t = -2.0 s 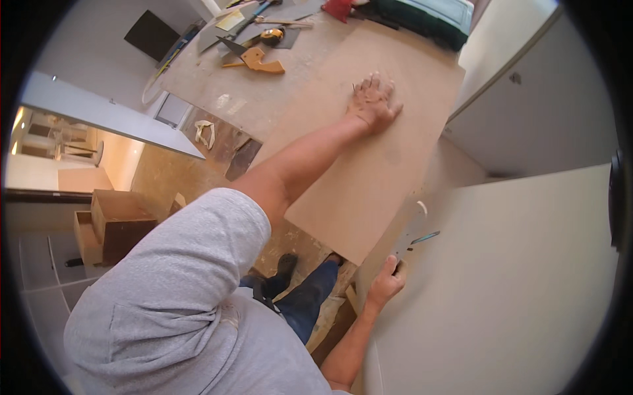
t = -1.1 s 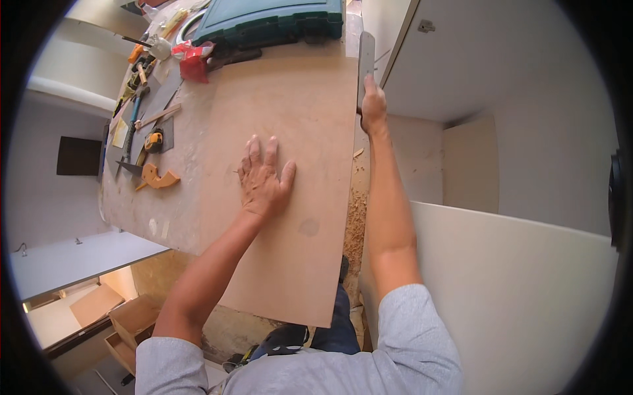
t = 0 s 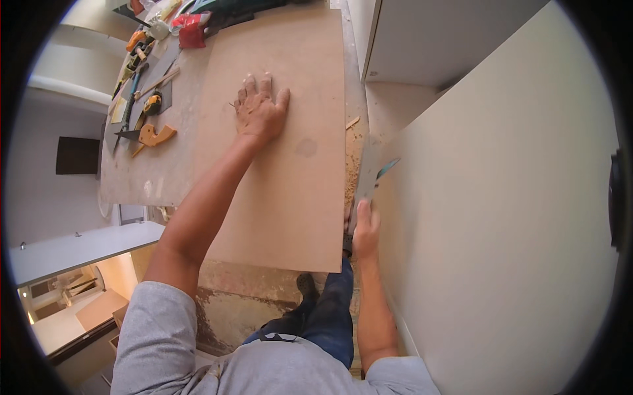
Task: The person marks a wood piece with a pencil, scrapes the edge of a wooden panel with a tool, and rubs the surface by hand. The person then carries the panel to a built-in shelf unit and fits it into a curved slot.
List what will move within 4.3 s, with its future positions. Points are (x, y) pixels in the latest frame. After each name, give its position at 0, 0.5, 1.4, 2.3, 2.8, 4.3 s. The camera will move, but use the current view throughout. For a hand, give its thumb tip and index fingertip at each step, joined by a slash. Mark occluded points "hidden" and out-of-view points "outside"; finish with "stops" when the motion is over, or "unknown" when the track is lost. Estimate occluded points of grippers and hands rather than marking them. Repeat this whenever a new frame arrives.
metal hand plane: (367, 183) (357, 29) (358, 180) (360, 143) (357, 121) (362, 37)
right hand: (363, 194)/(351, 194) (356, 30)/(349, 40) (358, 195)/(349, 196) (351, 164)/(350, 165) (357, 133)/(348, 135) (360, 41)/(354, 52)

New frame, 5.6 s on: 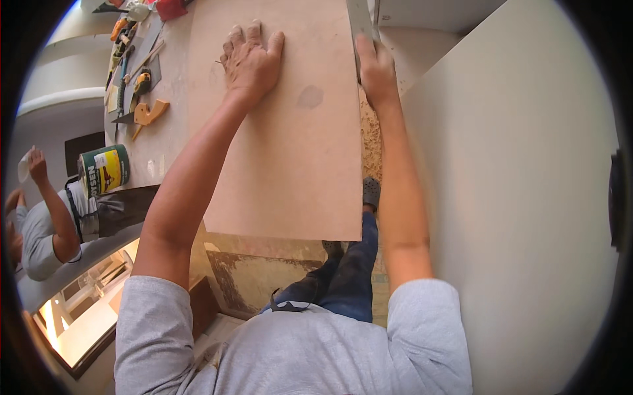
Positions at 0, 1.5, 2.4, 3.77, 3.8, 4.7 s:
metal hand plane: (362, 28) (362, 60) (373, 96) (369, 88) (372, 90) (375, 79)
left hand: (281, 32)/(253, 18) (277, 39)/(252, 24) (282, 33)/(256, 18) (280, 34)/(256, 20) (281, 36)/(257, 21) (209, 170)/(189, 177)
right hand: (362, 32)/(356, 48) (366, 75)/(359, 85) (371, 122)/(365, 124) (369, 97)/(361, 102) (371, 112)/(361, 115) (374, 100)/(369, 103)

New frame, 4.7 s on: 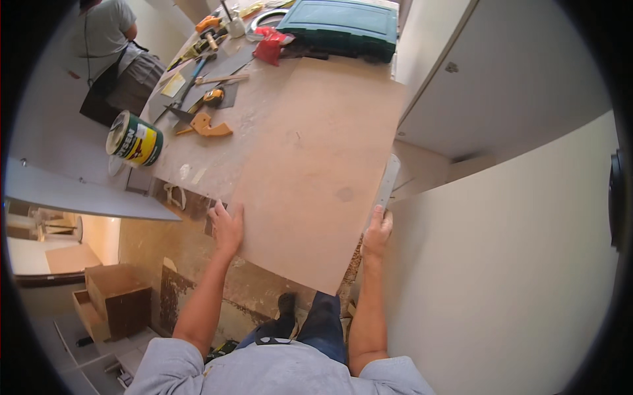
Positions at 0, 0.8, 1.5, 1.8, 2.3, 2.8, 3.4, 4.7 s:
metal hand plane: (386, 191) (393, 206) (407, 96) (396, 148) (383, 206) (399, 121) (375, 235) (381, 212)
left hand: (238, 200)/(215, 196) (243, 214)/(229, 208) (366, 156)/(361, 130) (365, 150)/(360, 125) (366, 147)/(361, 122) (362, 151)/(357, 126) (368, 143)/(362, 118) (365, 146)/(359, 121)
right hand: (381, 205)/(375, 205) (388, 212)/(377, 218) (408, 101)/(400, 107) (393, 157)/(388, 156) (382, 218)/(373, 217) (398, 128)/(389, 132) (373, 247)/(367, 242) (377, 225)/(367, 230)

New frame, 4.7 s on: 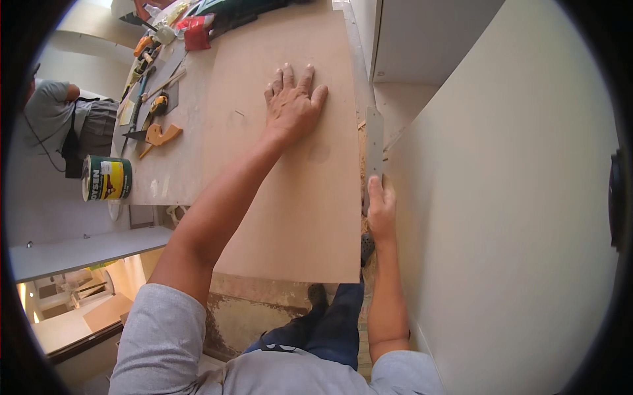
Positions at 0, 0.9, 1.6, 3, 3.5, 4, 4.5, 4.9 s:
metal hand plane: (374, 158) (374, 180) (363, 55) (371, 168) (373, 103) (369, 164) (379, 220) (372, 128)
left hand: (323, 86)/(308, 63) (326, 82)/(310, 59) (327, 90)/(310, 65) (329, 87)/(312, 65) (333, 85)/(315, 64) (327, 85)/(310, 65) (322, 81)/(304, 60) (332, 123)/(312, 92)
right hand: (373, 177)/(364, 186) (373, 198)/(367, 191) (363, 62)/(355, 72) (368, 186)/(366, 176) (373, 120)/(368, 128) (367, 180)/(363, 181) (378, 239)/(369, 236) (371, 151)/(365, 150)

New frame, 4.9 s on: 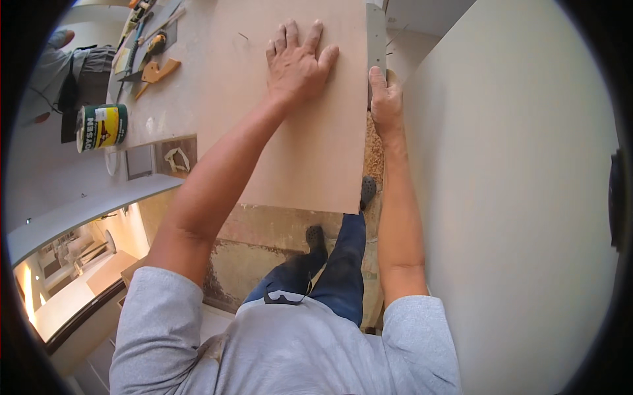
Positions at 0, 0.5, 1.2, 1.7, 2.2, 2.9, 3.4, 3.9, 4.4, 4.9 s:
metal hand plane: (377, 54) (375, 128) (375, 92) (397, 159) (370, 125) outside (385, 30) (379, 53) outside (381, 23)
right hand: (376, 75)/(369, 77) (370, 148)/(368, 146) (370, 107)/(366, 115) (387, 179)/(376, 189) (368, 139)/(364, 133) outside (383, 41)/(373, 47) (378, 68)/(372, 74) outside (379, 11)/(371, 20)

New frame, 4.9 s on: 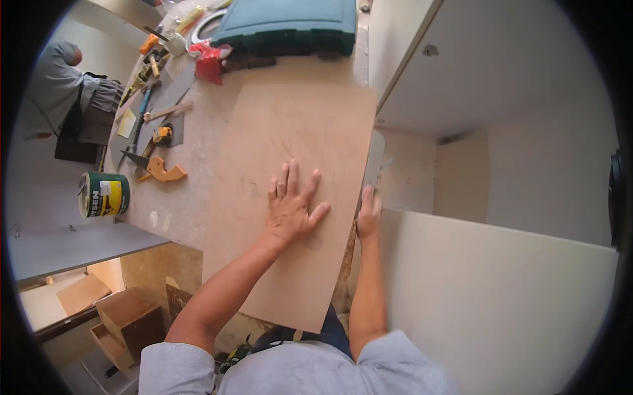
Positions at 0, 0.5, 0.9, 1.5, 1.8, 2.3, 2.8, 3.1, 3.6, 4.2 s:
metal hand plane: (374, 170) (375, 126) (388, 109) (385, 108) (387, 100) (392, 78) (371, 189) (389, 103) (357, 234) (336, 292)
right hand: (375, 159)/(366, 162) (373, 135)/(365, 140) (386, 116)/(380, 119) (381, 115)/(374, 122) (383, 106)/(376, 109) (391, 82)/(382, 86) (368, 203)/(359, 201) (386, 110)/(377, 118) (356, 245)/(352, 236) (337, 296)/(336, 289)

